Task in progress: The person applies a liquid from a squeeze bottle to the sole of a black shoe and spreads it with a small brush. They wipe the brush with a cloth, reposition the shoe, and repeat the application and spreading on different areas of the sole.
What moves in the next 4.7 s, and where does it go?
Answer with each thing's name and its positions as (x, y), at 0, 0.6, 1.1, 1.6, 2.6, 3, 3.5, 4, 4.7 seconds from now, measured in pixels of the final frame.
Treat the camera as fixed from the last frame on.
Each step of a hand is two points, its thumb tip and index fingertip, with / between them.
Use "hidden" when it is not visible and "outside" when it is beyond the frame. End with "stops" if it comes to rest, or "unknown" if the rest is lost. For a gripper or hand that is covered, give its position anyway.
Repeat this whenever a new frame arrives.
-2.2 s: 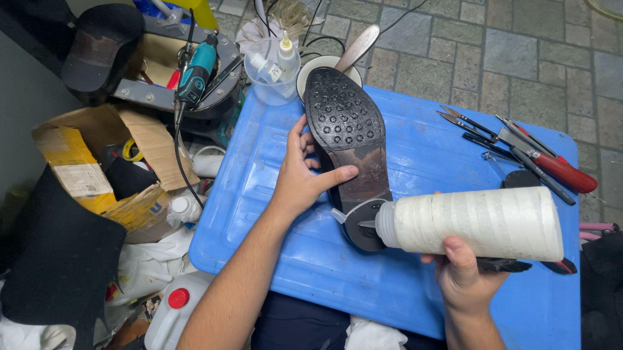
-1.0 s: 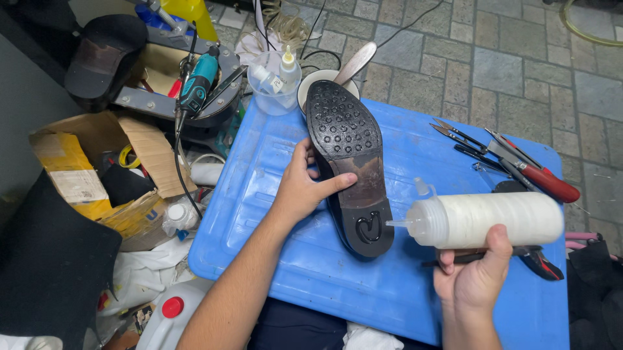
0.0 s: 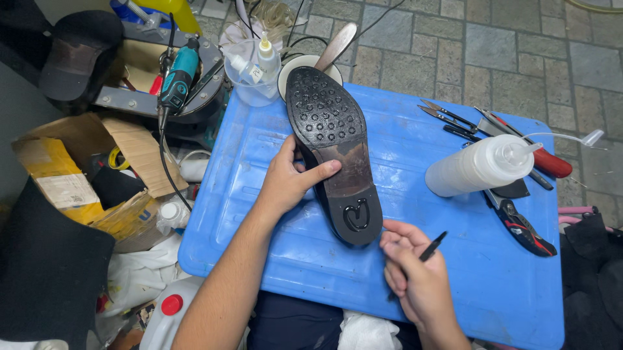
small black brush: (423, 257) (348, 304) (375, 305) (407, 272) (432, 215) (441, 209) (410, 203) (425, 195) (424, 217)
right hand: (393, 248)/(392, 225) (335, 301)/(383, 234) (349, 307)/(359, 281) (375, 279)/(382, 259) (443, 230)/(468, 213) (438, 211)/(444, 193) (411, 204)/(417, 187) (423, 191)/(427, 178) (434, 214)/(442, 201)

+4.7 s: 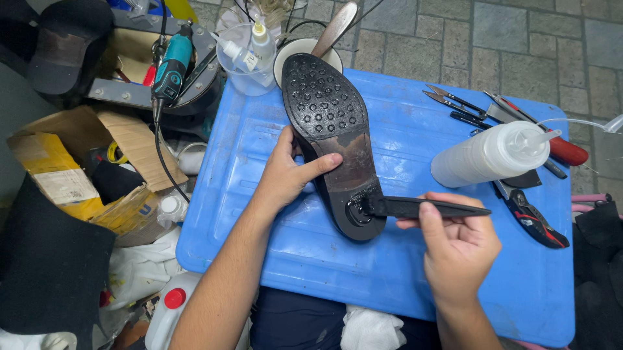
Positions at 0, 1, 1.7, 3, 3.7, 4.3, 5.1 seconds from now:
small black brush: (426, 207) (417, 225) (427, 224) (414, 269) (405, 202) (363, 173) (368, 240)
right hand: (437, 204)/(445, 190) (426, 237)/(416, 227) (442, 236)/(429, 224) (403, 275)/(401, 257) (403, 206)/(402, 195) (363, 174)/(354, 170) (373, 241)/(371, 224)

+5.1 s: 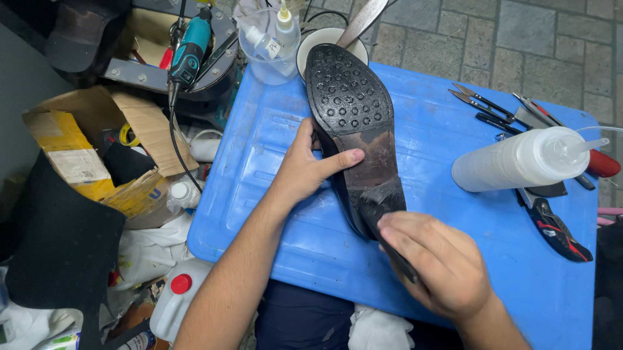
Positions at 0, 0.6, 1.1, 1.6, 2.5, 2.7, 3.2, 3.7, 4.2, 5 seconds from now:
small black brush: (391, 243) (392, 259) (392, 227) (413, 230) (393, 284) (383, 273) (435, 264) (448, 231) (452, 220) (420, 236)
right hand: (395, 245)/(397, 228) (390, 252)/(396, 237) (394, 235)/(395, 221) (403, 239)/(405, 223) (387, 276)/(393, 262) (379, 271)/(387, 258) (418, 255)/(430, 245) (446, 237)/(450, 227) (466, 231)/(460, 219) (409, 236)/(411, 221)

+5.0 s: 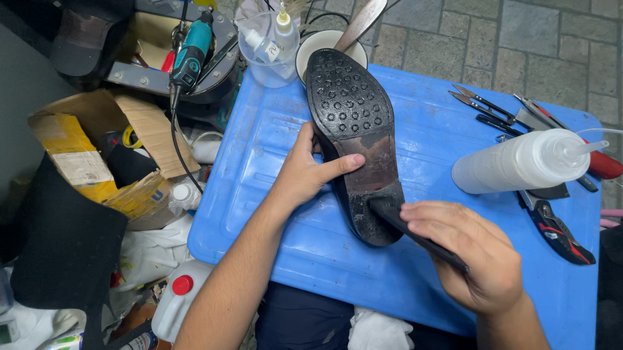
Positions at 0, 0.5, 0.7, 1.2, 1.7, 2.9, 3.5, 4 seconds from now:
small black brush: (419, 236) (409, 267) (424, 252) (403, 261) (405, 193) (444, 191) (440, 251) (449, 276)
left hand: (358, 161)/(335, 122) (357, 159)/(336, 119) (358, 160)/(336, 122) (359, 159)/(337, 120) (359, 161)/(337, 123) (361, 161)/(329, 117) (350, 173)/(365, 164) (333, 198)/(376, 189)
right hand: (408, 236)/(410, 221) (417, 271)/(411, 253) (417, 254)/(412, 237) (413, 268)/(406, 250) (409, 204)/(397, 185) (437, 203)/(415, 180) (441, 267)/(431, 224) (448, 292)/(442, 258)

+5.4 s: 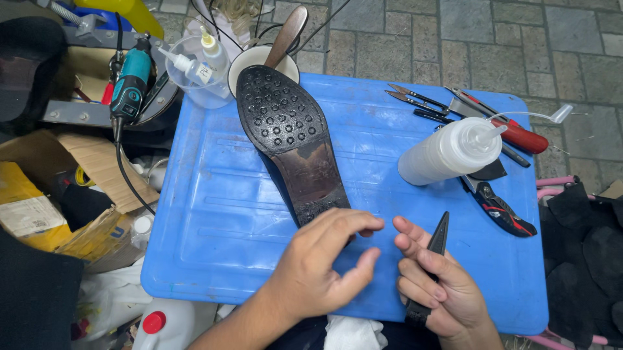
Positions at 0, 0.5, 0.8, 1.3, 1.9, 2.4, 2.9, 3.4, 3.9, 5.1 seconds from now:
black shoe with glossy studded sole: (295, 152) (295, 152) (295, 152) (295, 152) (295, 152) (295, 152) (293, 160) (255, 195) (201, 225) (204, 207)
small black brush: (429, 264) (445, 278) (439, 279) (432, 280) (440, 269) (402, 229) (379, 228) (351, 275) (344, 249) (366, 217)
left hand: (371, 250)/(372, 225) (389, 256)/(391, 230) (384, 260)/(392, 235) (377, 262)/(376, 247) (274, 202)/(274, 216) (283, 223)/(273, 190) (264, 190)/(267, 165) (189, 189)/(257, 169) (137, 164)/(216, 194) (212, 260)/(178, 172)
right hand: (424, 251)/(397, 224) (440, 253)/(398, 221) (436, 254)/(390, 231) (430, 252)/(386, 230) (417, 277)/(403, 252) (371, 232)/(367, 213) (347, 264)/(352, 196) (327, 316)/(314, 245) (319, 264)/(307, 213) (343, 228)/(347, 182)

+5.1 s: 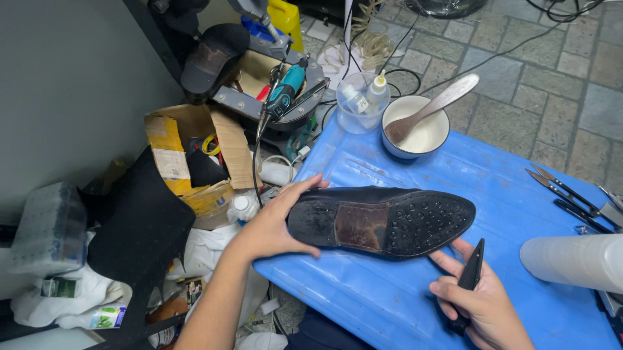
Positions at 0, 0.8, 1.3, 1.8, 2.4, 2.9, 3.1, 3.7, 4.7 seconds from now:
black shoe with glossy studded sole: (380, 222) (214, 91) (244, 54) (249, 45) stops
black shoe with matte studded sole: (212, 58) (212, 58) (212, 58) (212, 58) (214, 48) (196, 75) (205, 98) (412, 286) (428, 296)
small black brush: (466, 284) (326, 206) (318, 196) (319, 194) (322, 199) (329, 210) (353, 217) (514, 346) outside
left hand: (317, 259)/(320, 174) (227, 146)/(195, 129) (257, 101)/(232, 86) (258, 101)/(226, 86) (217, 81)/(184, 65) (204, 110)/(164, 98) (214, 136)/(173, 127) (346, 305)/(344, 247) (362, 306)/(368, 246)
right hand: (439, 284)/(453, 239) (315, 202)/(294, 179) (307, 199)/(289, 187) (308, 205)/(289, 194) (311, 211)/(292, 199) (314, 209)/(295, 201) (340, 210)/(320, 201) (491, 319)/(515, 285) outside

